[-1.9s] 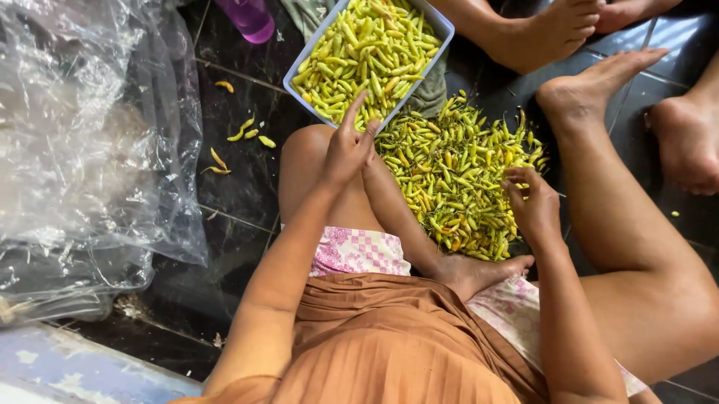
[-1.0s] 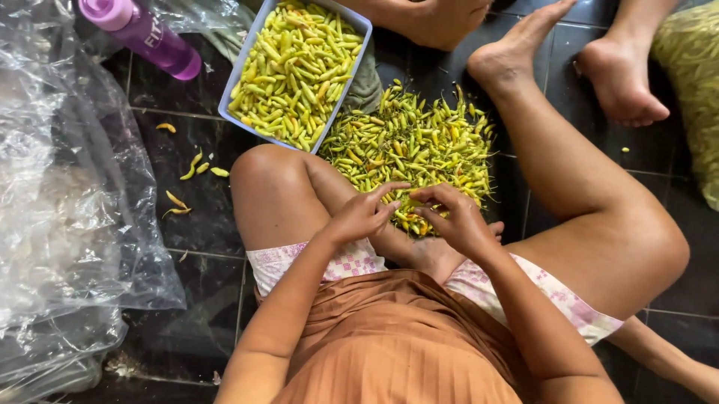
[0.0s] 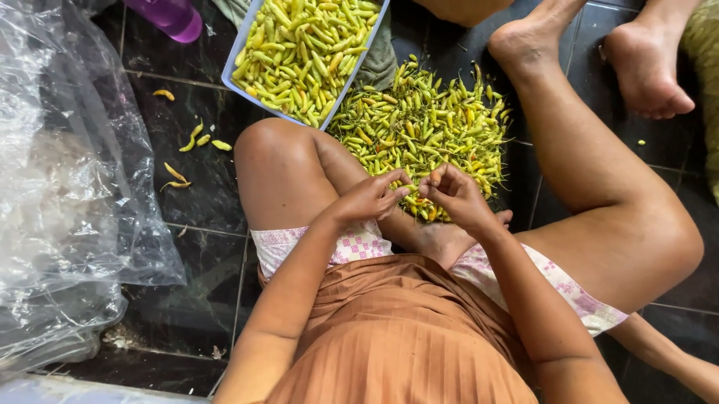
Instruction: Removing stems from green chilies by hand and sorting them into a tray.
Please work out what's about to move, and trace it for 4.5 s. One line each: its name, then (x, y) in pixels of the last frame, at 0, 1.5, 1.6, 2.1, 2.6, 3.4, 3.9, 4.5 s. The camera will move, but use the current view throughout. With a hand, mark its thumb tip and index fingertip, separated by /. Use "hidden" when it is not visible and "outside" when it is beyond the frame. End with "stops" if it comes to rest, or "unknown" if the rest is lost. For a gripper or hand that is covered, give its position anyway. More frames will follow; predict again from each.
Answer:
small green chili: hidden hidden hidden (467, 164) (420, 167) (390, 151) hidden hidden
left hand: (405, 192)/(410, 191) (310, 113)/(285, 72) (334, 121)/(315, 76) (389, 154)/(391, 119) (422, 175)/(424, 166) (390, 158)/(394, 148) (317, 124)/(292, 91) (408, 164)/(412, 148)
right hand: (419, 190)/(434, 186) (500, 142)/(501, 131) (482, 150)/(483, 138) (450, 163)/(448, 156) (433, 167)/(433, 170) (494, 122)/(494, 108) (522, 15)/outside (417, 154)/(428, 142)

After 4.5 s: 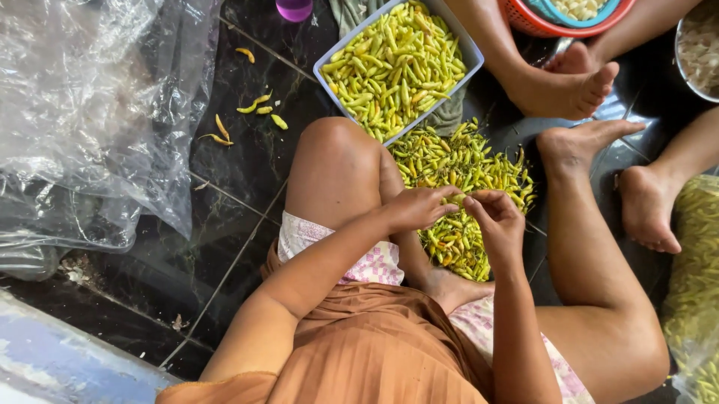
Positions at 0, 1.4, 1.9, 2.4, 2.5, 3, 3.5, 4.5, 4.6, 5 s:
small green chili: (458, 201) (452, 211) (435, 183) (434, 182) (433, 185) (431, 192) (435, 194) (409, 109) hidden hidden
left hand: (455, 207)/(457, 195) (450, 213)/(450, 204) (434, 189)/(432, 181) (433, 186)/(432, 180) (433, 190)/(431, 184) (432, 200)/(432, 192) (433, 201)/(432, 192) (408, 134)/(410, 109) (404, 129)/(396, 85) (433, 152)/(444, 141)
right hand: (467, 202)/(477, 195) (470, 206)/(486, 211) (517, 209)/(520, 199) (508, 186)/(511, 177) (486, 169)/(488, 159) (421, 106)/(420, 92) (483, 194)/(486, 183) (491, 227)/(493, 215) (506, 230)/(503, 213) (509, 221)/(517, 204)

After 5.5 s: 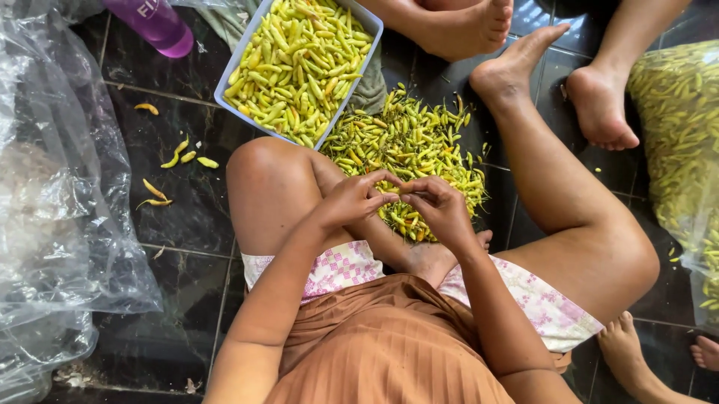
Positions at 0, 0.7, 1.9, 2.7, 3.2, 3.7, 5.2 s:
small green chili: (393, 191) (391, 187) (387, 187) hidden hidden hidden (384, 215)
left hand: (396, 200)/(398, 188) (390, 188)/(389, 184) (384, 192)/(386, 183) (389, 181)/(389, 176) (375, 184)/(372, 176) (382, 191)/(379, 183) (386, 217)/(390, 215)
right hand: (405, 199)/(405, 188) (450, 85)/(443, 71) outside outside outside (589, 40)/(543, 41) (403, 224)/(401, 235)

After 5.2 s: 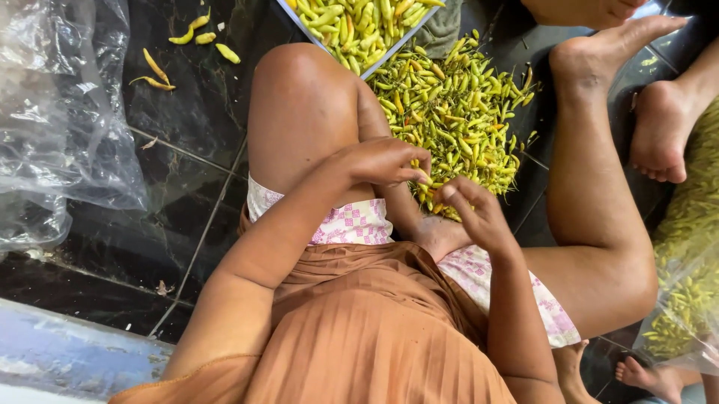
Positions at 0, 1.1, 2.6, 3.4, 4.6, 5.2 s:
small green chili: hidden hidden hidden (453, 141) (444, 122) (397, 46)
left hand: (423, 174)/(425, 173) (410, 70)/(417, 36) (440, 123)/(443, 140) (421, 97)/(432, 112) (439, 121)/(448, 123) (393, 55)/(413, 37)
right hand: (446, 188)/(436, 198) (459, 147)/(464, 132) (450, 150)/(478, 155) (443, 137)/(438, 129) (442, 137)/(470, 142) (465, 136)/(470, 128)

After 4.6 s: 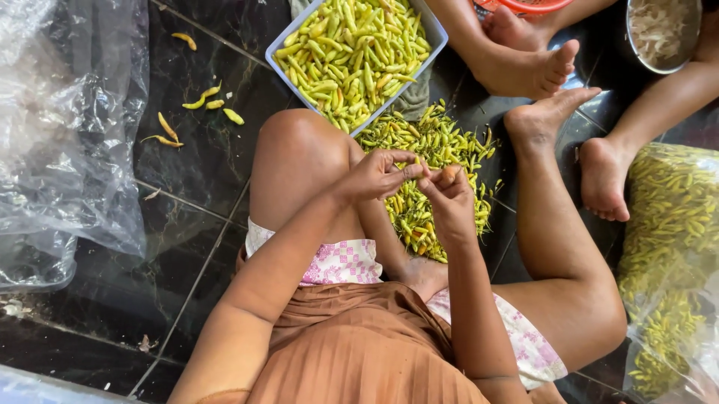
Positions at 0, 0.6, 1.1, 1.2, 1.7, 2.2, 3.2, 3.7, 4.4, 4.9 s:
turquoise plastic basket: hidden hidden hidden hidden hidden outside (706, 261) (648, 116) (611, 100) (616, 92)
small green chili: (422, 168) (379, 109) hidden hidden hidden hidden hidden hidden hidden hidden
small green chili: hidden (452, 185) (459, 195) (467, 193) (438, 175) (424, 175) hidden hidden hidden (429, 187)
left hand: (418, 167)/(425, 169) (376, 115)/(392, 101) (359, 102)/(340, 63) (386, 120)/(378, 79) (435, 179)/(440, 171) (429, 177)/(430, 173) (423, 183)/(423, 184) (422, 170)/(418, 175) (423, 178)/(420, 185) (430, 180)/(426, 180)
right hand: (421, 181)/(446, 184) (442, 182)/(446, 174) (446, 195)/(448, 182) (449, 189)/(456, 177) (440, 186)/(443, 177) (468, 207)/(483, 187) outside (634, 168)/(636, 180) (576, 125)/(582, 147) (427, 194)/(424, 181)

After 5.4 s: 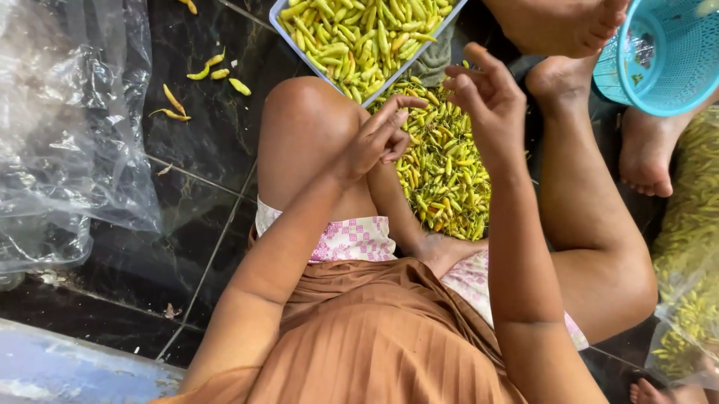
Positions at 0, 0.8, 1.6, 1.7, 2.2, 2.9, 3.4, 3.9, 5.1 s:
left hand: (404, 115)/(425, 106) (434, 157)/(439, 151) (418, 147)/(437, 129) (417, 152)/(434, 126) (419, 153)/(430, 153) (413, 133)/(429, 111) (433, 179)/(427, 191) (424, 167)/(424, 180) (428, 138)/(444, 127)
right hand: (455, 88)/(461, 62) (448, 160)/(447, 150) (438, 112)/(446, 98) (420, 74)/(427, 68) outside (455, 160)/(457, 149) (443, 184)/(450, 181) (454, 128)/(444, 107) (447, 131)/(465, 126)

